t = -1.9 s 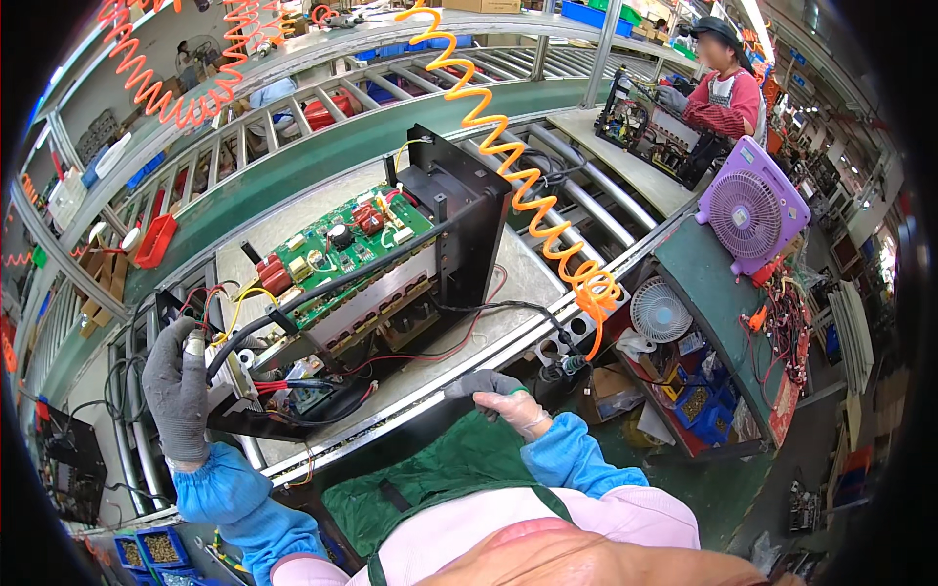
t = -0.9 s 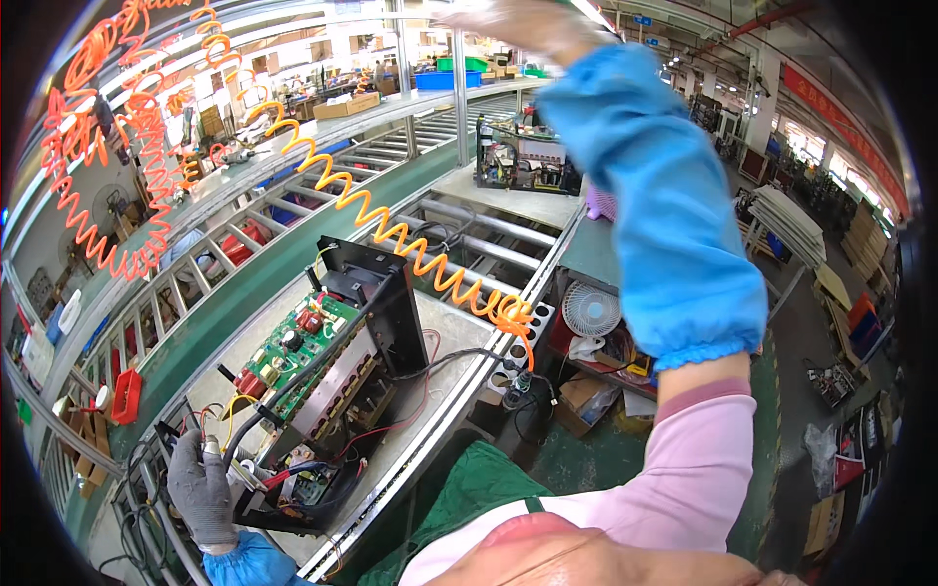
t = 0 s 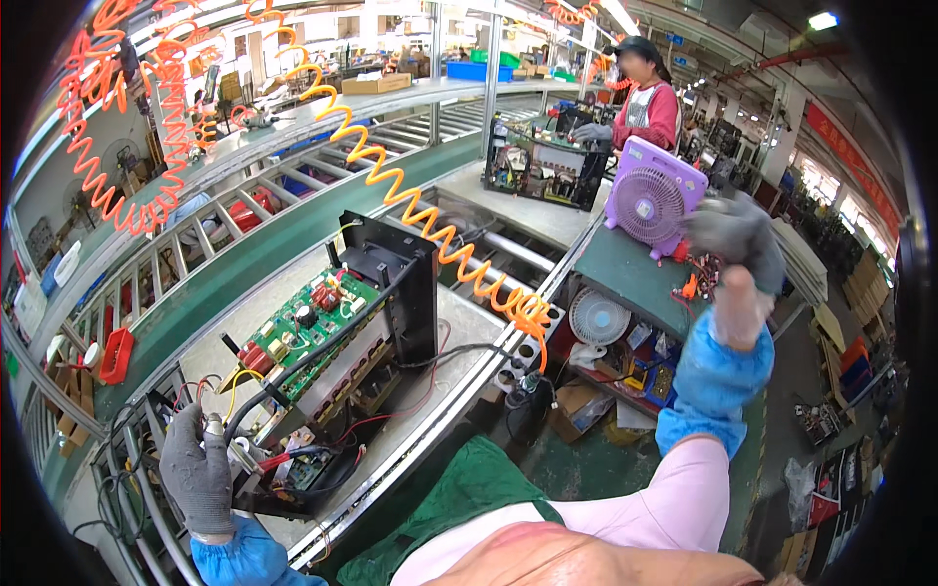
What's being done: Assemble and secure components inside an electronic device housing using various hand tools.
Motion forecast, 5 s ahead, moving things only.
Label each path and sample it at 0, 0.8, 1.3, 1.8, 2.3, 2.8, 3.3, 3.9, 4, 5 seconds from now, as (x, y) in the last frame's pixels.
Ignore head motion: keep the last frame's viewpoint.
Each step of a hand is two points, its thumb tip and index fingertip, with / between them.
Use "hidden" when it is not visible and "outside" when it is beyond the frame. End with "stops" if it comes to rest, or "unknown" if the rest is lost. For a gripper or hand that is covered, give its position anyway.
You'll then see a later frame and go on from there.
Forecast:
left hand: (210, 423)/(199, 411) (208, 426)/(197, 408) (211, 431)/(191, 416) (219, 426)/(201, 411) (367, 450)/(354, 429) (418, 441)/(409, 428) (421, 455)/(424, 451) (470, 475)/(466, 467) (468, 475)/(463, 467) (185, 450)/(186, 442)
right hand: (747, 280)/(725, 195) (231, 426)/(223, 344) (195, 548)/(164, 499) outside/(274, 561) (369, 427)/(316, 376) (402, 410)/(363, 378) (388, 412)/(360, 392) (403, 396)/(379, 394) (405, 394)/(381, 393) (438, 419)/(431, 432)

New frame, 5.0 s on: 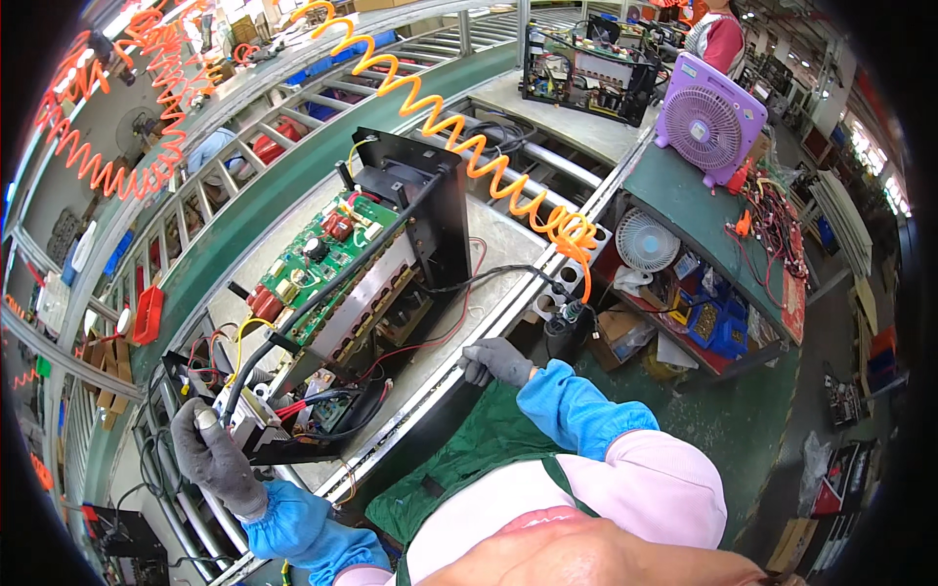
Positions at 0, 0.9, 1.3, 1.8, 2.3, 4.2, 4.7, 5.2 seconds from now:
open black device chassis with green circuit board: (334, 293) (334, 293) (334, 293) (334, 293) (334, 293) (334, 293) (334, 293) (278, 366)
left hand: (199, 414)/(201, 405) (208, 407)/(200, 399) (214, 399)/(207, 394) (307, 471)/(298, 461) (369, 443)/(371, 433) (305, 505)/(288, 505) (308, 490)/(295, 487) (178, 464)/(169, 444)
right hand: (469, 350)/(462, 364) (504, 309)/(493, 313) (509, 262)/(508, 247) (461, 237)/(463, 208) (498, 288)/(504, 255) (459, 195)/(449, 182) (351, 67)/(335, 54) (337, 231)/(328, 184)

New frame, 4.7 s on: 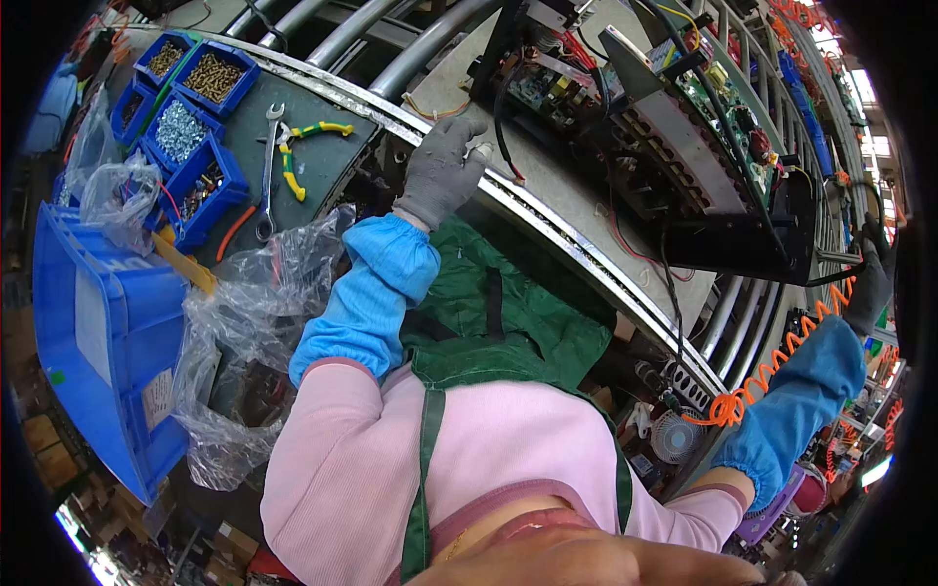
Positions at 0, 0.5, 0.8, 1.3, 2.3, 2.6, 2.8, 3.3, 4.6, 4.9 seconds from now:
open black device chassis with green circuit board: (652, 139) (642, 114) (663, 111) (661, 98) (715, 163) (725, 182) (719, 182) (681, 151) (647, 114) (648, 114)
left hand: (484, 147)/(478, 127) outside outside outside/(501, 12) (667, 271)/(677, 255) (620, 99)/(619, 86) (629, 53)/(621, 32) (614, 27)/(614, 14) (498, 65)/(479, 50) (498, 85)/(488, 47)
right hand: (867, 244)/(875, 228) (801, 245)/(824, 238) (805, 249)/(808, 242) (825, 125)/(826, 137) (774, 300)/(784, 300) (663, 298)/(703, 292) (640, 275)/(672, 288) (637, 278)/(650, 281) (802, 326)/(839, 307) (705, 340)/(728, 318)

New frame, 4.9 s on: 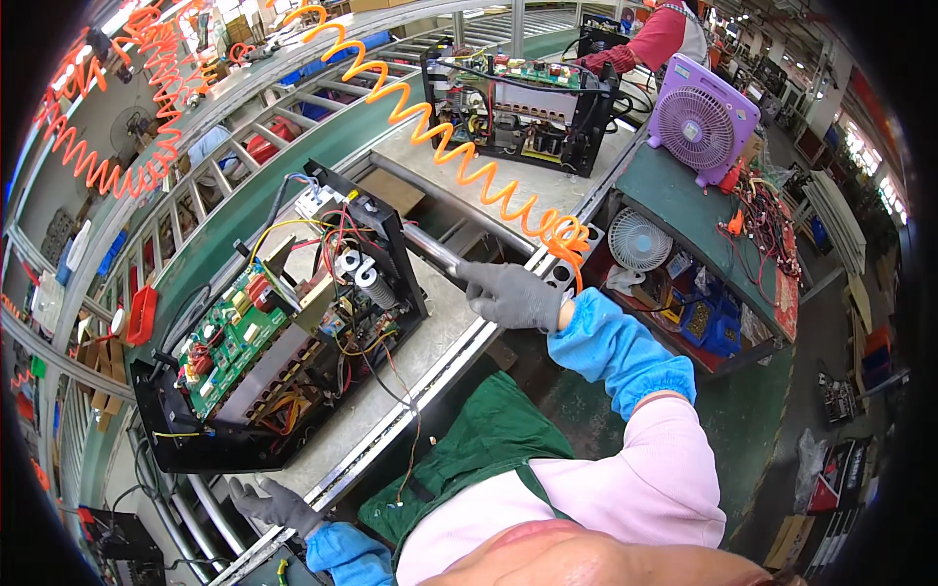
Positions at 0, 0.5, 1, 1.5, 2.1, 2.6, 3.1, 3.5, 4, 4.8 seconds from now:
silver pneumatic screwdriver: (546, 320) (547, 318) (552, 320) (518, 369) (472, 415) (482, 408) stops
left hand: (257, 478)/(231, 478) (409, 431)/(396, 417) (369, 462)/(362, 450) (463, 432)/(474, 420) (420, 391)/(434, 384) (423, 417)/(419, 408) (420, 412)/(416, 405) (405, 415)/(387, 401) (358, 424)/(353, 406) (354, 445)/(328, 423)
right hand: (480, 303)/(458, 268) (537, 308)/(551, 295) (574, 331)/(573, 315) (563, 385)/(562, 359) (500, 397)/(471, 423) (483, 408)/(477, 415) (478, 406)/(471, 410) stops

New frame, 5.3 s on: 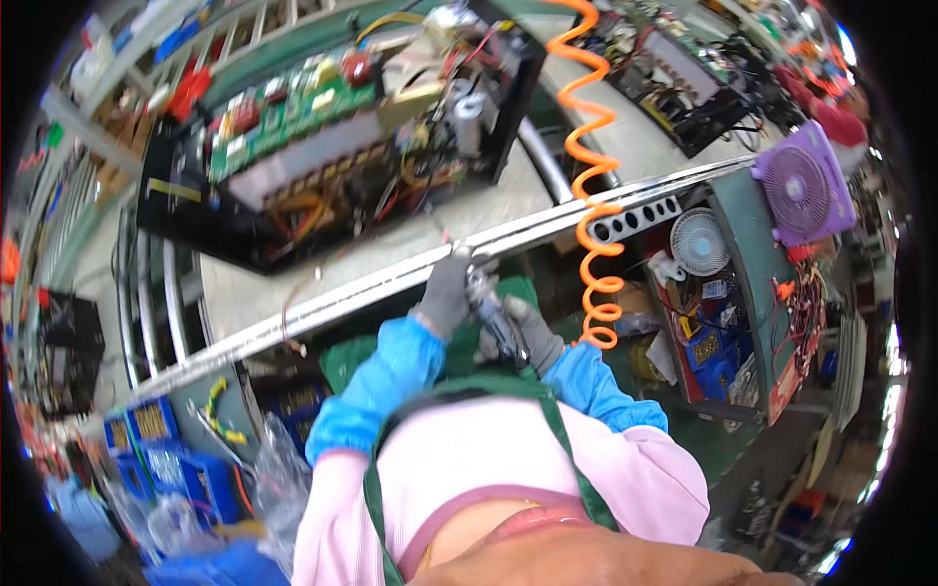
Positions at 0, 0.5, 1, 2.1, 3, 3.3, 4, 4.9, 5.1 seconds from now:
silver pneumatic screwdriver: (492, 314) (498, 321) (493, 311) (494, 312) (501, 314) (508, 317) (515, 316) (508, 317) (506, 320)
left hand: (461, 250)/(475, 255) (471, 251)/(486, 259) (474, 249)/(484, 259) (478, 255)/(484, 260) (482, 258)/(486, 261) (489, 258)/(492, 266) (498, 258)/(506, 272) (490, 261)/(500, 278) (489, 262)/(499, 279)
right hand: (507, 298)/(476, 317) (518, 306)/(480, 310) (513, 293)/(480, 304) (505, 292)/(477, 309) (509, 291)/(481, 310) (525, 293)/(494, 310) (521, 294)/(498, 314) (513, 299)/(493, 314) unknown

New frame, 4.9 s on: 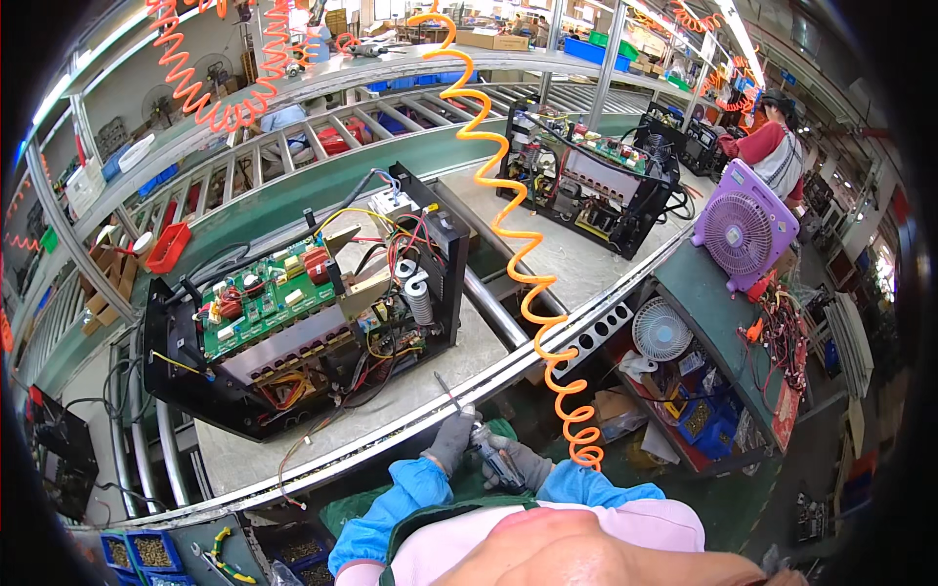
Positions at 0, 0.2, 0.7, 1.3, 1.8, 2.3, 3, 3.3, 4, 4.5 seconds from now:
left hand: (468, 407)/(480, 419) (466, 408)/(479, 421) (493, 369)/(491, 334) (600, 173)/(576, 132) (564, 302)/(561, 276) (476, 419)/(486, 424) (464, 429)/(473, 439) (467, 425)/(478, 432) (469, 417)/(480, 414) (472, 405)/(485, 411)

